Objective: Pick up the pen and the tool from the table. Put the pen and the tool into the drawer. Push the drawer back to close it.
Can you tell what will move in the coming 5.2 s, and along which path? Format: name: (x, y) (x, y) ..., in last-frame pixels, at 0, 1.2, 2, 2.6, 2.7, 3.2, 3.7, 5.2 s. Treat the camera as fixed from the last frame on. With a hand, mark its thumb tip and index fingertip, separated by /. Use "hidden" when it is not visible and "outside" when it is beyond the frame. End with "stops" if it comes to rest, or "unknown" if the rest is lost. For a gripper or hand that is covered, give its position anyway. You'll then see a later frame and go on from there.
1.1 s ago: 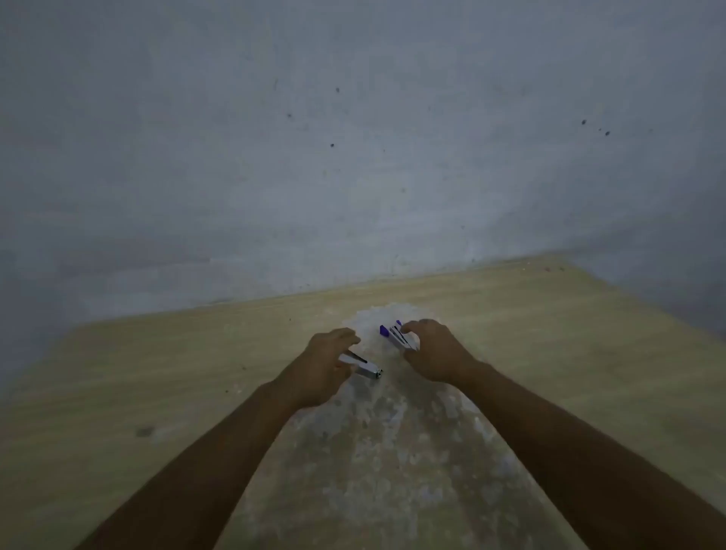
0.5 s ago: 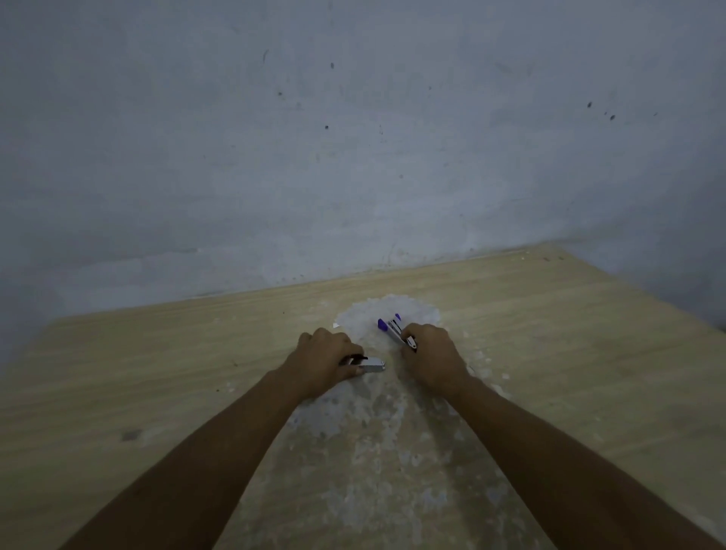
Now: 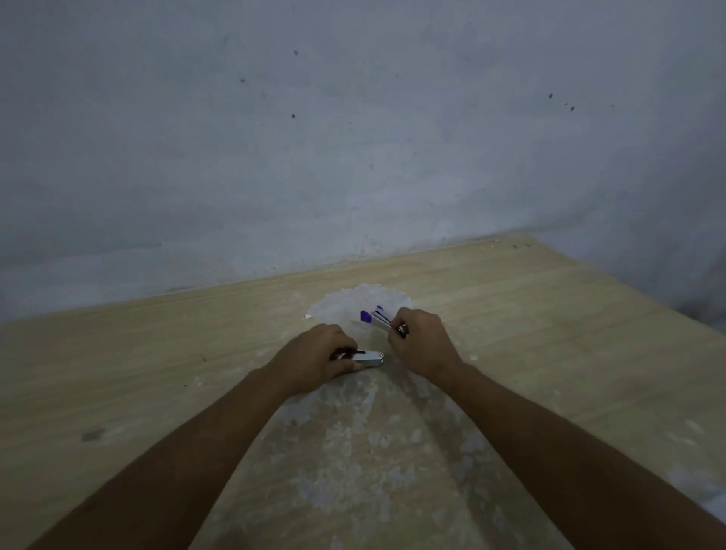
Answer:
purple-tipped metal stapler: (385, 321) outside outside outside outside outside outside hidden
orange-tipped metal stapler: (358, 356) outside outside outside outside outside outside hidden
left hand: (364, 361)/(352, 361) outside outside/(724, 544) (707, 539)/(711, 548) outside (700, 482)/(703, 441) (688, 482)/(688, 447) (696, 484)/(690, 448)
right hand: (394, 328)/(396, 331) outside outside outside outside outside outside (717, 498)/(699, 474)

